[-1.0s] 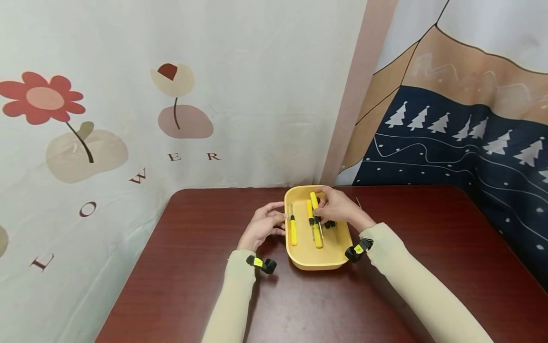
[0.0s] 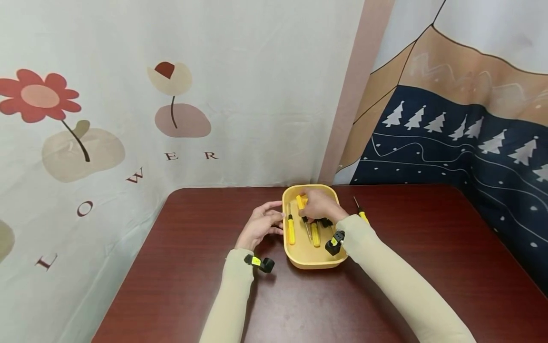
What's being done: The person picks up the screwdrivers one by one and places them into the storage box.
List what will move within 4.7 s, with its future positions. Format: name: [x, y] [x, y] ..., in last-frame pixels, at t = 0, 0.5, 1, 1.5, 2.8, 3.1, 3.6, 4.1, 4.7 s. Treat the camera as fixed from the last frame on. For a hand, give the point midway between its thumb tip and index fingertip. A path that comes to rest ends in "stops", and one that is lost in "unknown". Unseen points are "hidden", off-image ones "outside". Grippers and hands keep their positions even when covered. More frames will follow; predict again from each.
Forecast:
right hand: [291, 205] [285, 206] [284, 214] [288, 216] [282, 205] [283, 205] [292, 202] [304, 196] [322, 191]

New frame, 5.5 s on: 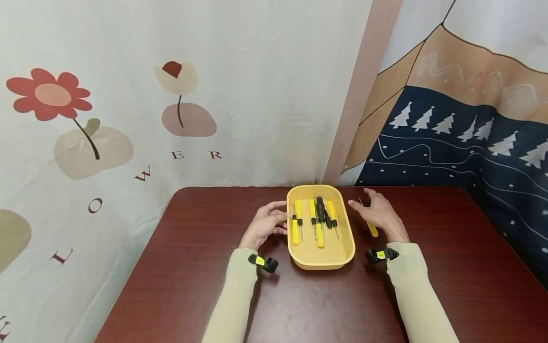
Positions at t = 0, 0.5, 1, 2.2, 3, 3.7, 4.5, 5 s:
yellow-handled screwdriver: [370, 225] [370, 225] [368, 222] [367, 222] [361, 216] [353, 208] [339, 207] [331, 209]
right hand: [352, 196] [357, 202] [358, 211] [359, 213] [353, 206] [345, 197] [332, 198] [322, 200]

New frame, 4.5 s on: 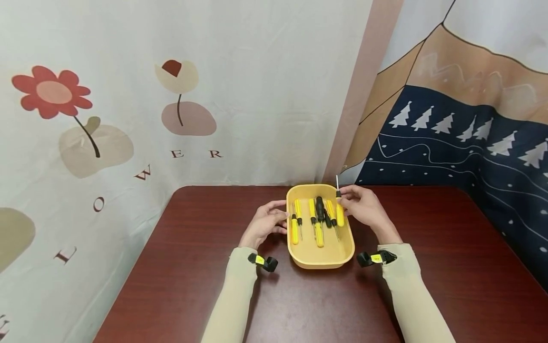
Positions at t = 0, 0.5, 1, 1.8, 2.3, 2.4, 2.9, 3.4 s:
yellow-handled screwdriver: [339, 206] [330, 208] [322, 214] [313, 217] [308, 220] [308, 221] [307, 225] [307, 227]
right hand: [331, 197] [322, 200] [312, 206] [304, 210] [300, 216] stops

